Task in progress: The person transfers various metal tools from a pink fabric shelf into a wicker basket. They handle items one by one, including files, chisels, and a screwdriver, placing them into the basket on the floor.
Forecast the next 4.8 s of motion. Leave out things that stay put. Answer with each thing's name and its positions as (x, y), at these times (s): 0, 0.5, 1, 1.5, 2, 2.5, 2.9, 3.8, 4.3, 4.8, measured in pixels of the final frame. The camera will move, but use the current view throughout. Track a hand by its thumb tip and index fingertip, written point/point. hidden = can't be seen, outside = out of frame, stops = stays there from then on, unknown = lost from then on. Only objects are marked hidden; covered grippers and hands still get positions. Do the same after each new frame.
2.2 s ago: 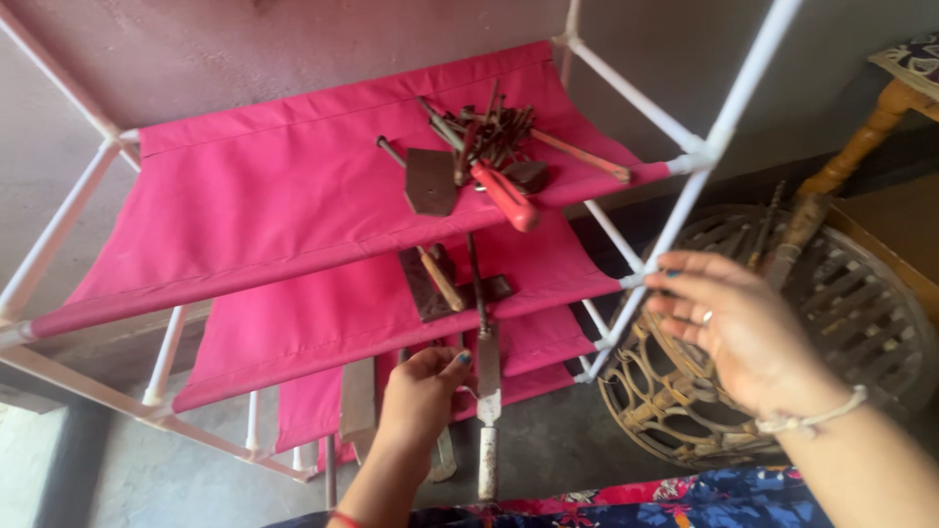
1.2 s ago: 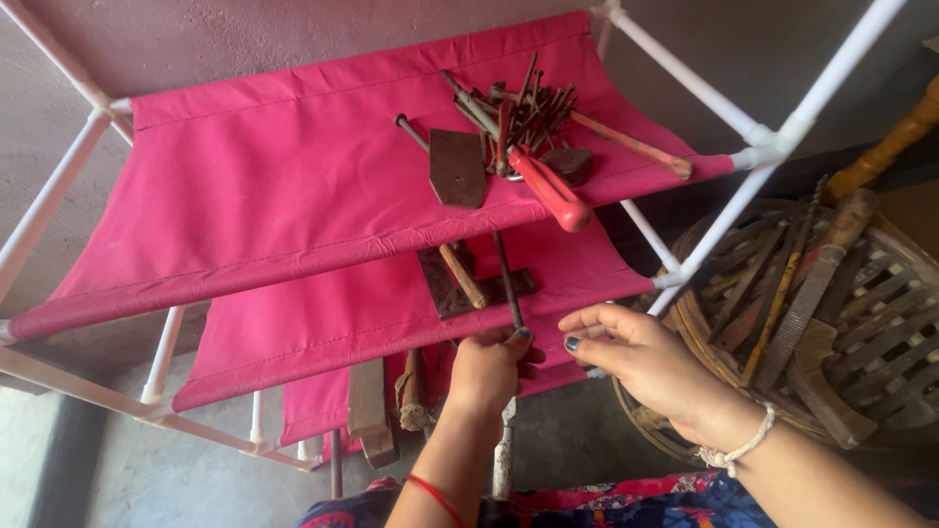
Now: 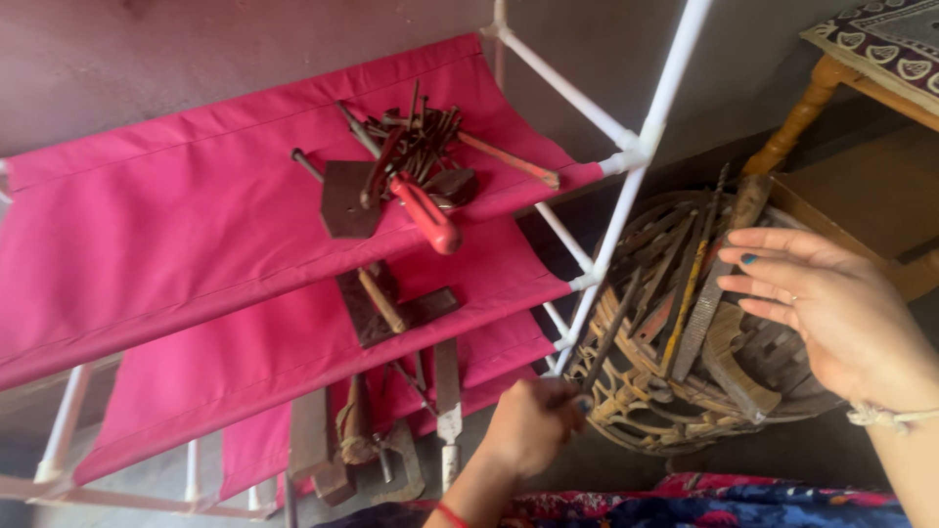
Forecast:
thin dark metal rod: (610, 334) (655, 260) stops
slim tool with light wooden handle: (379, 296) (379, 296) (379, 296) (379, 296) (374, 302) (368, 291) (376, 286) (492, 386) (652, 330) (713, 292)
left hand: (579, 407)/(583, 404) (638, 318)/(628, 306) (612, 358)/(599, 336) (485, 377)/(475, 353) (413, 333)/(383, 298) (433, 316)/(401, 299) (405, 315)/(401, 297) (442, 406)/(444, 381) (627, 391)/(615, 371) (579, 362)/(566, 337)
right hand: (755, 259)/(734, 244) (753, 251)/(735, 239) (735, 253)/(713, 241) (657, 296)/(637, 280) (554, 340)/(541, 319) (535, 326)/(522, 310) (552, 325)/(539, 307) (707, 291)/(691, 271) (642, 340)/(627, 342) (705, 304)/(692, 311)

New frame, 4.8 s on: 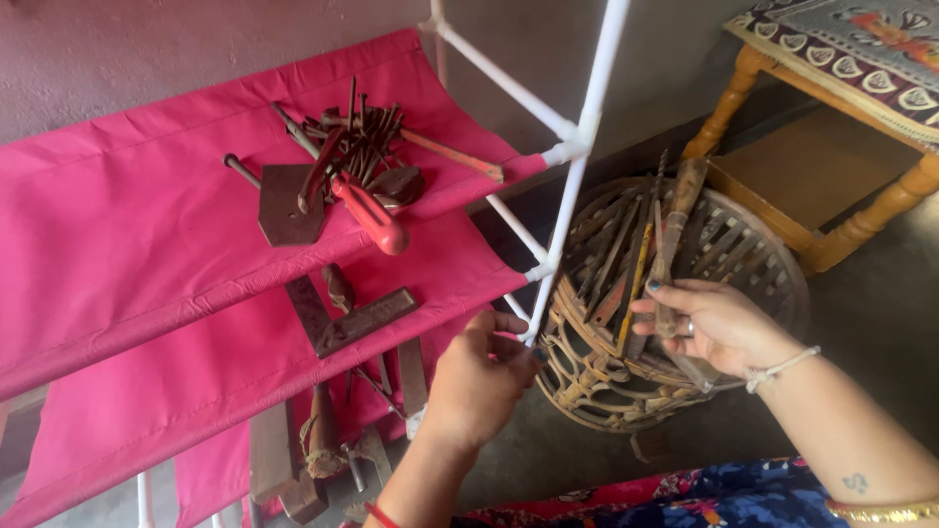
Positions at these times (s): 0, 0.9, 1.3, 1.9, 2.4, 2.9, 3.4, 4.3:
slim tool with light wooden handle: (662, 279) (648, 257) (624, 273) stops
L-shaped metal try square: (340, 327) (340, 327) (340, 327) (340, 327) (340, 327) (336, 328) (334, 335) (556, 464)
left hand: (537, 359)/(524, 333) (502, 353)/(496, 328) (470, 365)/(459, 344) (384, 336)/(381, 319) (305, 335)/(285, 324) (343, 331)/(291, 303) (323, 332)/(327, 318) (436, 408)/(446, 390)
right hand: (659, 288)/(647, 295) (631, 273)/(652, 237) (591, 348)/(606, 307) (577, 311)/(587, 270) (524, 316)/(510, 290) (504, 319)/(489, 301) (508, 330)/(494, 306) (618, 517)/(616, 517)

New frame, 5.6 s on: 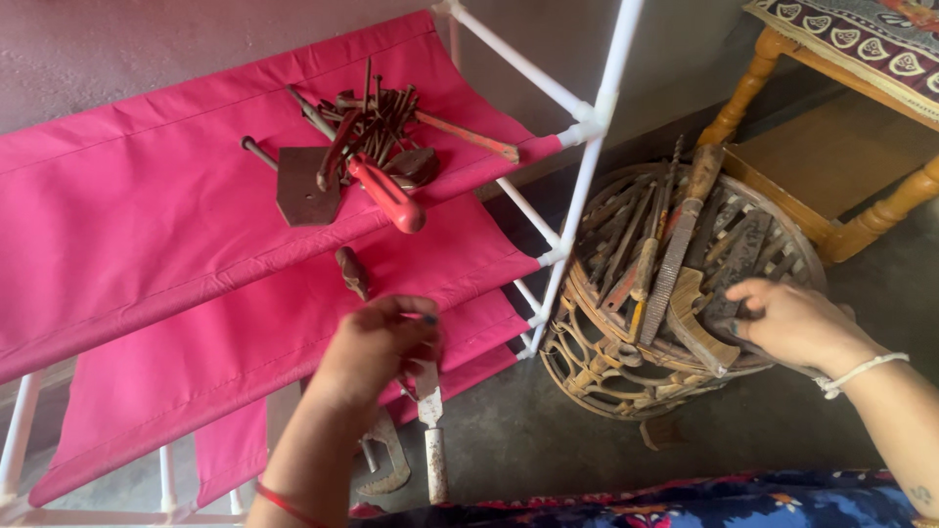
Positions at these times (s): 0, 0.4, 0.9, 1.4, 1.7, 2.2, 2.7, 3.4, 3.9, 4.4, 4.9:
L-shaped metal try square: (737, 279) (715, 319) stops
short stubby rusty tool: (352, 271) (352, 271) (352, 271) (350, 270) (358, 272) (469, 284) (596, 298) (726, 313) (717, 308) (704, 301) (704, 301)
left hand: (424, 323)/(431, 312) (294, 301)/(297, 283) (398, 305)/(364, 278) (408, 282)/(372, 278) (371, 297)/(375, 287) (449, 311)/(458, 291) (489, 338)/(497, 312) (490, 314)/(490, 301) (430, 295)/(431, 282) (353, 309)/(353, 295) (335, 342)/(332, 324)
right hand: (738, 330)/(734, 292) (618, 288)/(618, 250) (497, 325)/(489, 287) (513, 317)/(505, 287) (522, 319)/(512, 287) (519, 322)/(512, 275) (626, 300)/(610, 287) (750, 305)/(742, 303) (699, 280)/(695, 250) (548, 290)/(541, 261) (459, 444)/(469, 425)

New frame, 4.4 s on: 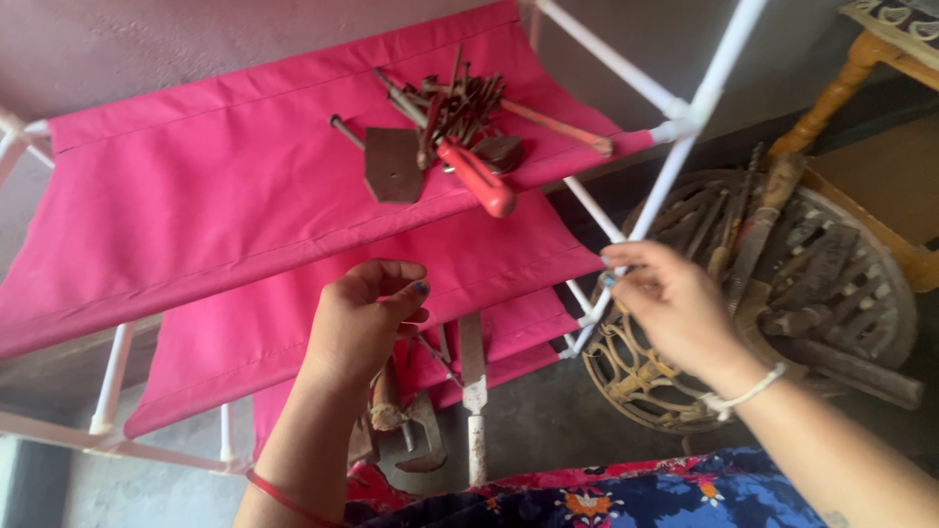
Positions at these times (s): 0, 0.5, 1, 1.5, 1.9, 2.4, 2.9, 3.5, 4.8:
large flat file with white handle: (474, 374) (474, 374) (489, 356) (566, 352) (733, 513) outside (777, 239) (719, 247) (714, 262)
left hand: (422, 287)/(422, 274) (400, 318)/(397, 301) (399, 320)/(394, 304) (431, 318)/(425, 301) (439, 317)/(437, 298) (494, 331)/(490, 312) (538, 330)/(532, 309) (524, 326)/(516, 302) (364, 396)/(358, 373)
right hand: (611, 286)/(606, 257) (497, 435)/(506, 418) (487, 423)/(496, 432) (605, 387)/(612, 389) (811, 456)/(798, 445) outside/(908, 445) (732, 321)/(749, 335) (673, 337)/(672, 341) (575, 357)/(579, 310)

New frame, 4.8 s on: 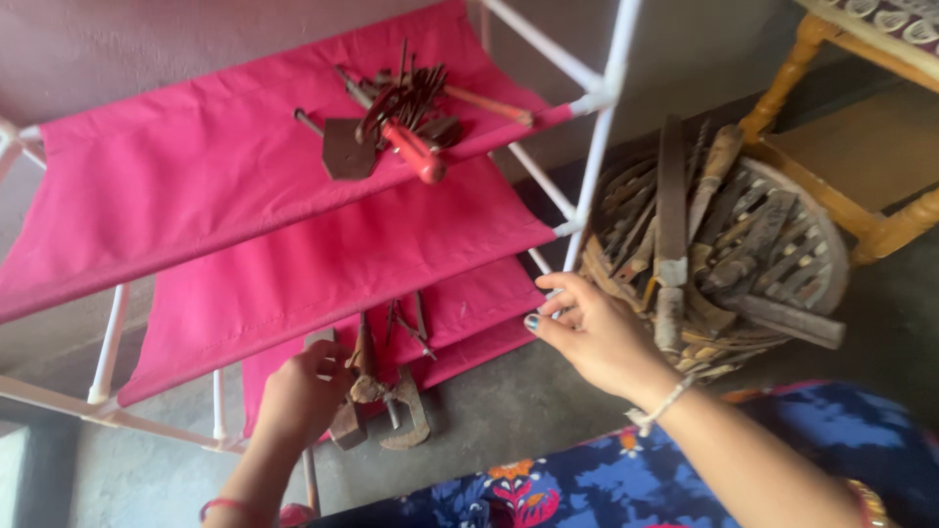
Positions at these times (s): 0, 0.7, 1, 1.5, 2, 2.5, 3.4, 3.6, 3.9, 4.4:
chisel with thick mushroomed wooden handle: (364, 362) (371, 344) (368, 340) (414, 365) (547, 324) (746, 250) (705, 260) stops
left hand: (349, 372)/(345, 352) (394, 370)/(363, 361) (391, 355)/(358, 363) (395, 362)/(404, 369) (498, 373)/(493, 345) (490, 380)/(470, 308) (432, 381)/(421, 326) (414, 391)/(402, 340) (382, 414)/(368, 370) (385, 382)/(369, 364)
right hand: (538, 322)/(542, 281) (517, 319)/(518, 284) (520, 319)/(519, 285) (516, 355)/(518, 329) (543, 341)/(517, 362) (736, 257)/(722, 271) (730, 224)/(763, 213) (689, 231)/(732, 194) (566, 297)/(578, 241) (514, 293)/(517, 258)

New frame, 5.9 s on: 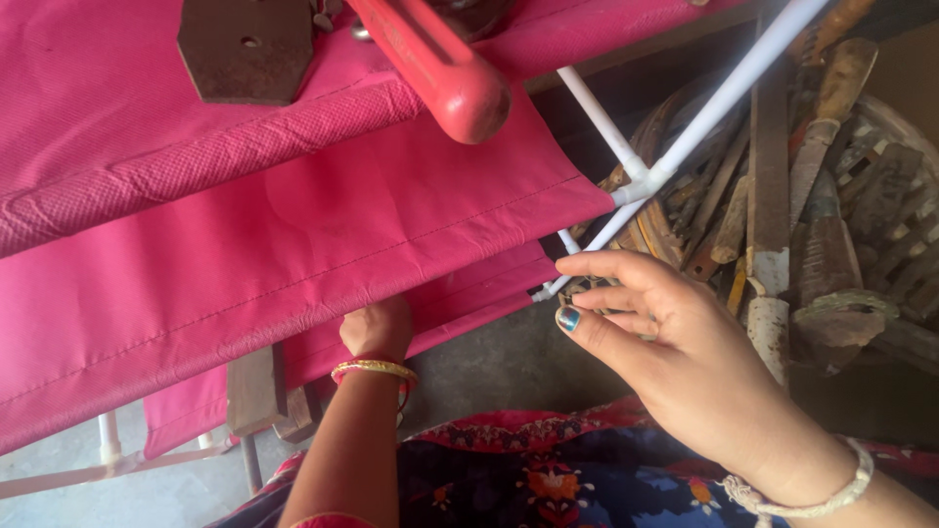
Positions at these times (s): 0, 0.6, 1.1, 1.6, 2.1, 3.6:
bunch of thin rusty metal tools: hidden (419, 303) (635, 420) (888, 480) outside (748, 203)
left hand: (385, 286)/(377, 296) (417, 323)/(411, 341) (530, 411)/(507, 418) (714, 521)/(665, 387) (578, 385)/(548, 313) (585, 385)/(560, 321)
right hand: (571, 321)/(560, 272) (590, 321)/(571, 275) (566, 390)/(546, 405) (730, 341)/(691, 378) outside/(923, 260) (778, 227)/(767, 178)

